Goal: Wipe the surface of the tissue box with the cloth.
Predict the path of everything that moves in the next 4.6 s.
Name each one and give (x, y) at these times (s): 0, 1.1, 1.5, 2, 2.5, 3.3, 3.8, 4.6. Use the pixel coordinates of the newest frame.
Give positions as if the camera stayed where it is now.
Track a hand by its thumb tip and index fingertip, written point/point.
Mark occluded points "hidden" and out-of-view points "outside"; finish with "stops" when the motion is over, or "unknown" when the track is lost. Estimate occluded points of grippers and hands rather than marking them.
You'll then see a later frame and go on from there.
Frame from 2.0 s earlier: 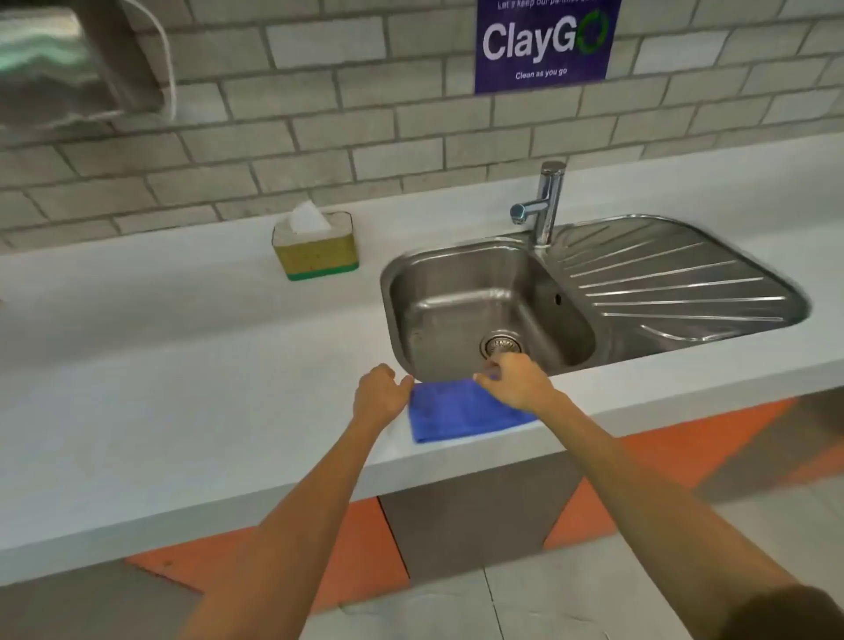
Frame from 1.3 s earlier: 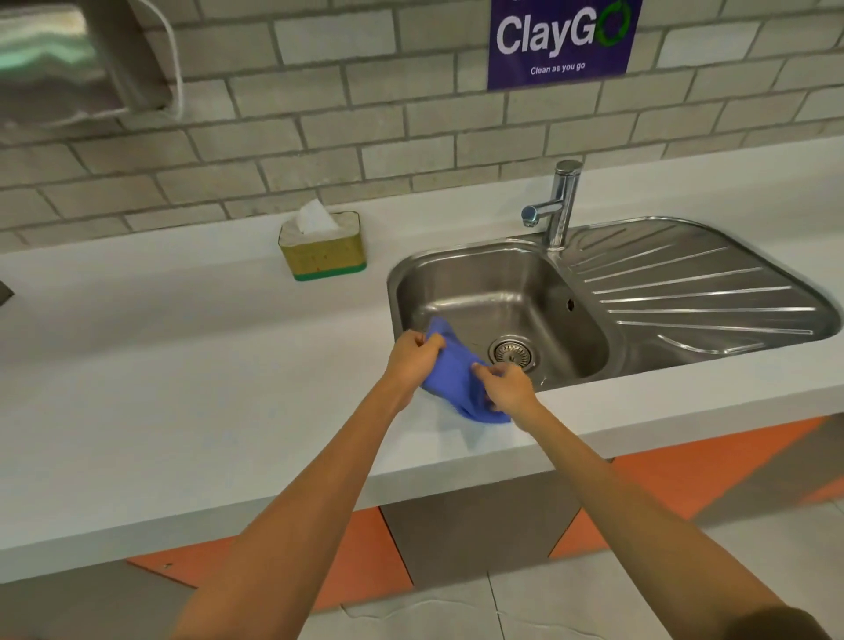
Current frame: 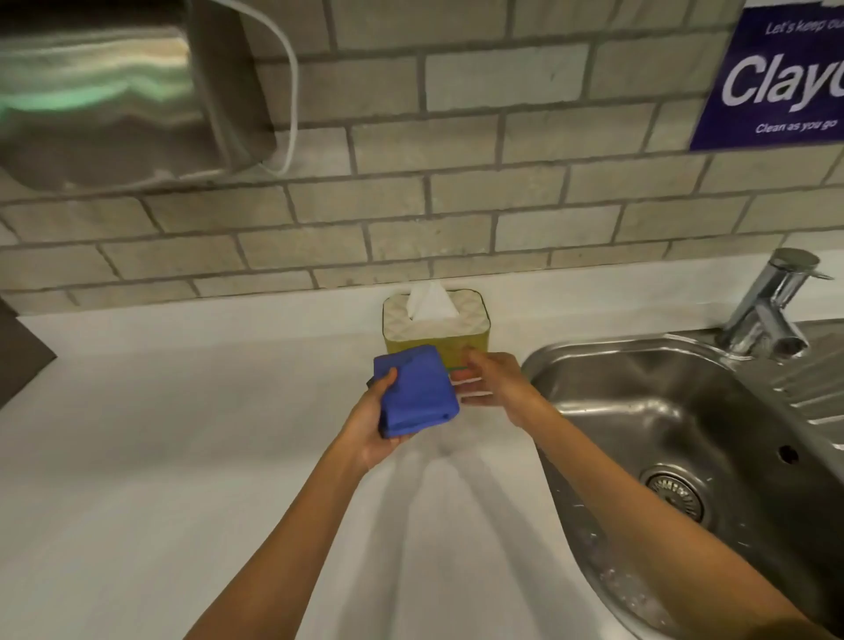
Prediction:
blue cloth: (417, 389) (379, 349) (365, 378) (353, 383) (377, 384) (374, 385) (384, 377) (392, 394)
yellow and green tissue box: (437, 327) (443, 353) (443, 405) (437, 414) (440, 404) stops
left hand: (394, 371)/(413, 374) (394, 347)/(379, 337) (378, 374)/(372, 383) (356, 374)/(362, 386) (365, 379)/(370, 369) (378, 391)/(356, 357) (418, 379)/(400, 346) (423, 415)/(414, 380)
right hand: (459, 347)/(452, 361) (485, 354)/(490, 340) (491, 383)/(505, 377) (484, 384)/(497, 377) (480, 363)/(457, 379) (479, 367)/(463, 377) stops

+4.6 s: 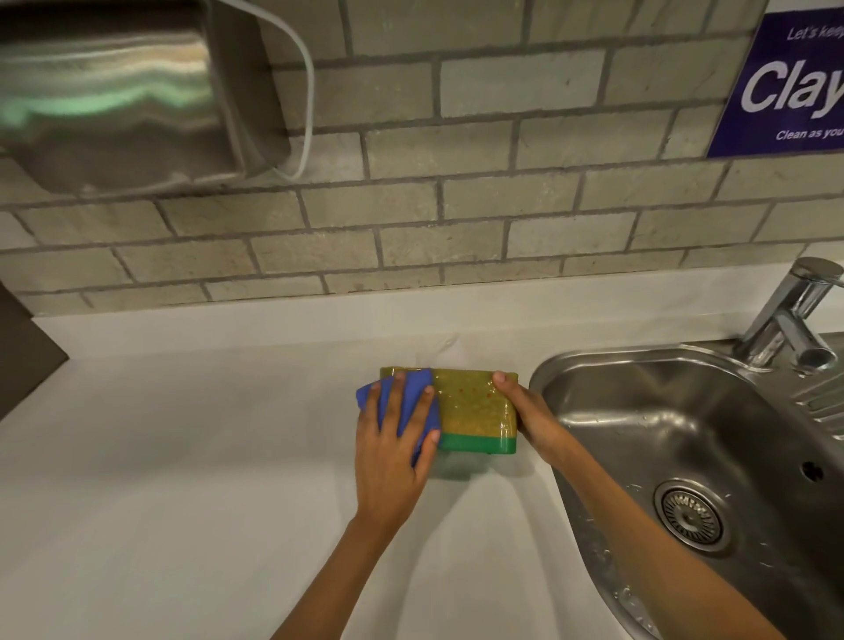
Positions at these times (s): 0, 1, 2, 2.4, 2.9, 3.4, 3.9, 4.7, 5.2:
blue cloth: (402, 401) (403, 385) (427, 404) (429, 402) (454, 416) (385, 395) (357, 416) (371, 415) (382, 436)
yellow and green tissue box: (451, 409) (452, 410) (447, 407) (447, 403) (438, 405) (435, 387) (430, 403) (443, 405) (445, 410)
left hand: (434, 423)/(425, 387) (431, 385)/(414, 361) (455, 406)/(440, 379) (456, 409)/(439, 376) (489, 420)/(466, 385) (425, 379)/(385, 379) (380, 413)/(360, 411) (391, 401)/(376, 392) (371, 415)/(382, 405)
right hand: (489, 376)/(477, 385) (496, 374)/(477, 395) (494, 379)/(487, 392) (494, 376)/(488, 392) (486, 381)/(481, 391) (446, 400)/(476, 368) (394, 488)/(457, 428) (521, 413)/(534, 386) (502, 405)/(500, 399)

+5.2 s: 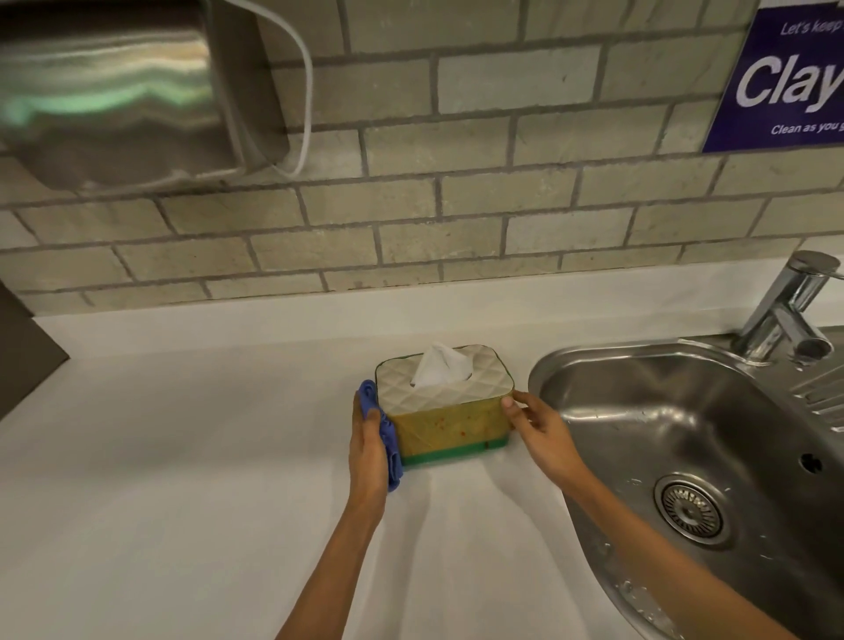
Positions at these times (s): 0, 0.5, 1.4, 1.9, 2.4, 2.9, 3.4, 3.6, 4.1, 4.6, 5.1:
blue cloth: (382, 430) (367, 399) (399, 388) (406, 382) (441, 396) (448, 412) (397, 406) (435, 403) (418, 396) (396, 420) (376, 424)
yellow and green tissue box: (444, 404) (446, 423) (444, 402) (441, 398) (437, 395) (439, 395) (442, 395) (443, 395) (437, 389) (437, 389) (426, 388)
left hand: (372, 409)/(382, 400) (368, 394)/(367, 383) (434, 392)/(427, 360) (441, 380)/(432, 351) (474, 402)/(465, 374) (477, 437)/(475, 399) (429, 414)/(422, 382) (467, 411)/(459, 385) (433, 392)/(410, 364) (416, 408)/(391, 412) (403, 408)/(371, 421)
right hand: (502, 398)/(499, 393) (500, 396)/(502, 392) (483, 381)/(474, 399) (477, 376)/(473, 393) (487, 374)/(474, 396) (491, 372)/(475, 403) (491, 375)/(481, 398) (490, 380)/(483, 398) (479, 366)/(489, 374) (451, 404)/(490, 391) (436, 423)/(466, 415)

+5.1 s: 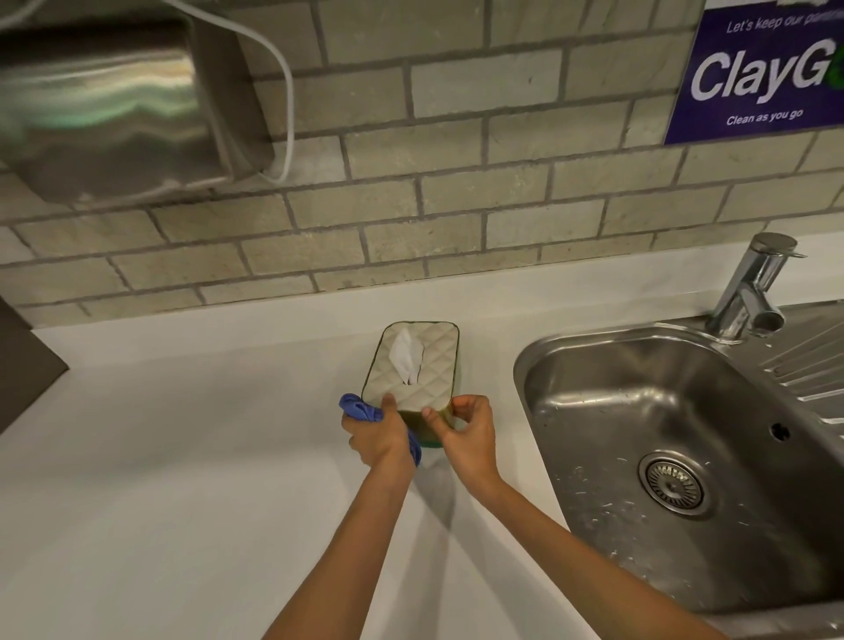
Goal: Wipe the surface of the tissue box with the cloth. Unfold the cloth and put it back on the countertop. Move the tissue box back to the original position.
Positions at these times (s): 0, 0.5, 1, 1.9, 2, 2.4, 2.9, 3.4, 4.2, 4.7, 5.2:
blue cloth: (368, 413) (418, 474) (511, 505) (652, 632) outside outside (654, 624) (674, 628) outside outside hidden
yellow and green tissue box: (414, 377) (415, 383) (415, 383) (415, 383) (415, 383) (415, 383) (415, 383) (415, 383) (415, 383) (412, 380) (418, 351)
left hand: (392, 397)/(364, 411) (381, 444)/(439, 452) (485, 479)/(546, 511) outside outside outside outside/(572, 626) outside/(608, 639) (481, 489)/(474, 484) (399, 407)/(407, 406) (367, 351)/(380, 357)
right hand: (424, 408)/(452, 400) (424, 506)/(423, 464) (561, 476)/(546, 478) outside outside (760, 634)/outside (793, 633)/outside outside (580, 446)/(580, 441) (474, 352)/(486, 346) (460, 322)/(472, 325)

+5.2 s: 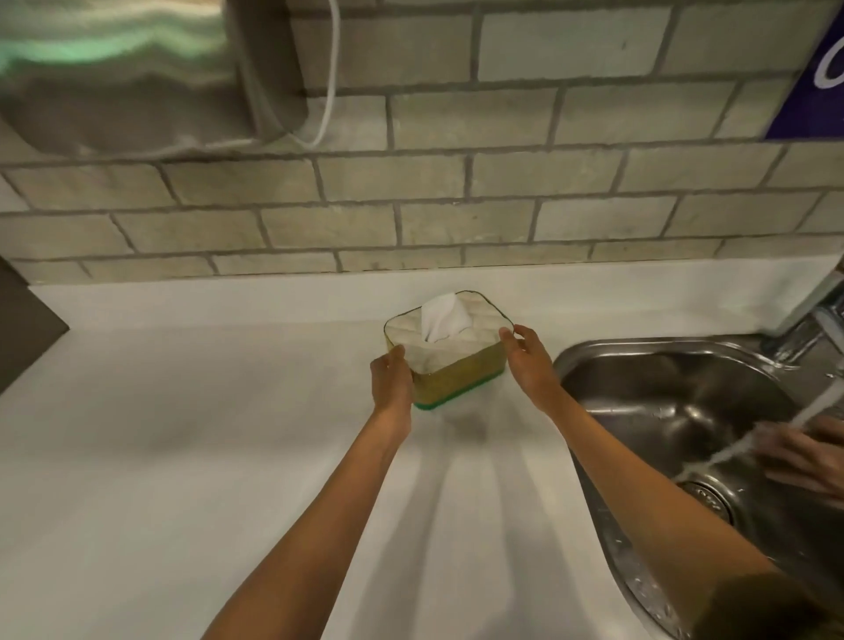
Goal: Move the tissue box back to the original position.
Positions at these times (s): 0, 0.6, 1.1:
yellow and green tissue box: (448, 348) (462, 320) (463, 319)
left hand: (398, 350)/(409, 355) (401, 297)/(404, 309) (403, 293)/(404, 306)

